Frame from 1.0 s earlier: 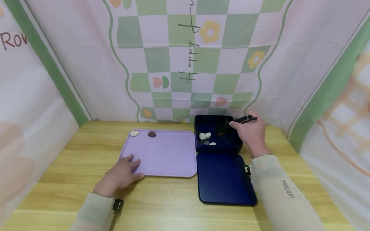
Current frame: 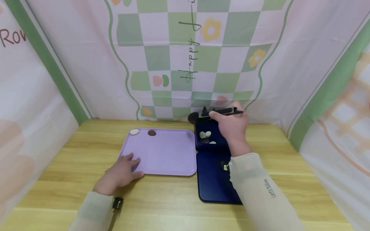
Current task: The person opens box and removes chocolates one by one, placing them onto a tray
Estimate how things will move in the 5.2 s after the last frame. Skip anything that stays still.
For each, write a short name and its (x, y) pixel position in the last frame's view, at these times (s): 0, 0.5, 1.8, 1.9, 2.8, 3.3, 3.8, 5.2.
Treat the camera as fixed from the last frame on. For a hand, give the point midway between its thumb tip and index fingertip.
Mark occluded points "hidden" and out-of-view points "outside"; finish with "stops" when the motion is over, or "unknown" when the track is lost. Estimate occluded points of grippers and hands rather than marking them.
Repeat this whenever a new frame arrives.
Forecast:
black tongs: (217, 114) (191, 121) (186, 126) (186, 126) (233, 128) (232, 129) (226, 132) (243, 128)
brown oval chocolate: (193, 121) (176, 131) (172, 133) stops
white oval chocolate: (208, 134) (208, 134) (208, 134) (208, 134) (208, 134) (208, 134) (208, 135) (223, 129)
right hand: (226, 113) (199, 121) (193, 128) (193, 127) (241, 128) (240, 129) (233, 132) (250, 128)

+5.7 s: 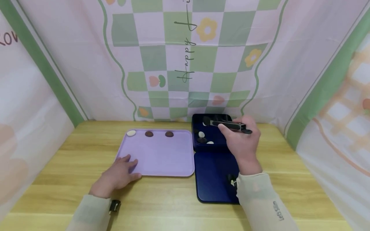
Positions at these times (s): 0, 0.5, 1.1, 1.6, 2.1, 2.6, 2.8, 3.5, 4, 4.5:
black tongs: (228, 125) (209, 122) (191, 127) (189, 128) (191, 128) (213, 124) (224, 126) (219, 130) (219, 131) (226, 129)
white oval chocolate: (204, 123) (188, 124) (181, 134) stops
white oval chocolate: (201, 135) (201, 135) (201, 135) (201, 135) (201, 135) (201, 135) (201, 135) (201, 135) (200, 135) (210, 133)
right hand: (233, 125) (215, 122) (199, 129) (198, 130) (199, 130) (218, 125) (229, 126) (227, 130) (226, 131) (232, 131)

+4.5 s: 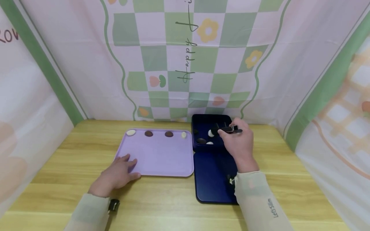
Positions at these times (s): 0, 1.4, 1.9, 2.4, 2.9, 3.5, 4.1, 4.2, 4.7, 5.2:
black tongs: (226, 130) (223, 132) (227, 130) (228, 131) (227, 132) (237, 129) (230, 132) (230, 132) (230, 132) (239, 125)
right hand: (232, 132) (228, 134) (234, 130) (234, 132) (233, 135) (244, 129) (235, 131) (235, 131) (235, 131) (249, 126)

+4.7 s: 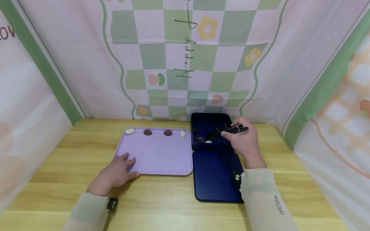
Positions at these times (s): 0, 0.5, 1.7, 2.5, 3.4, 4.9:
black tongs: (229, 130) (238, 124) (149, 126) (136, 131) (175, 126) (225, 131)
white oval chocolate: (210, 137) (212, 125) hidden hidden (127, 140) (127, 140)
right hand: (234, 130) (248, 124) (157, 125) (143, 132) (185, 125) (232, 132)

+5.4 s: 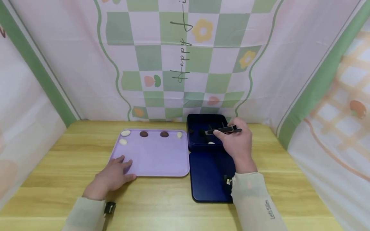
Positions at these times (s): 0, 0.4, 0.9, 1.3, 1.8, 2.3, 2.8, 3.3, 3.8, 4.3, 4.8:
black tongs: (220, 131) (217, 134) (220, 133) (232, 129) (226, 130) (229, 130) (226, 131) (221, 132) (221, 133) (230, 130) (231, 125)
dark oval chocolate: (193, 141) (193, 141) (193, 141) (193, 141) (193, 141) (193, 141) (193, 141) (193, 141) (207, 137) (211, 135) (201, 127)
right hand: (229, 131) (223, 135) (226, 135) (237, 129) (233, 131) (236, 131) (232, 131) (226, 133) (228, 132) (238, 130) (242, 126)

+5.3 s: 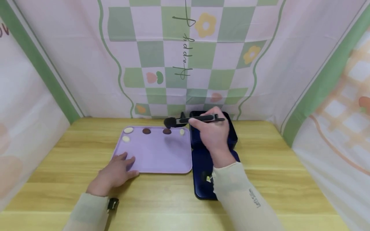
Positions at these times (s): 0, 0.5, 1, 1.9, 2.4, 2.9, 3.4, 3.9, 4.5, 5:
black tongs: (194, 120) (161, 127) (159, 131) (182, 126) (221, 125) (210, 129) (215, 127) (221, 128) (236, 123) (220, 123)
dark oval chocolate: (169, 125) (146, 135) (145, 140) stops
dark brown oval chocolate: (194, 129) (194, 129) (194, 129) (194, 129) (194, 129) (194, 129) (200, 129) (209, 132) (220, 128) (196, 124)
right hand: (204, 120) (170, 127) (166, 131) (192, 125) (229, 124) (218, 128) (222, 127) (227, 128) (243, 123) (228, 122)

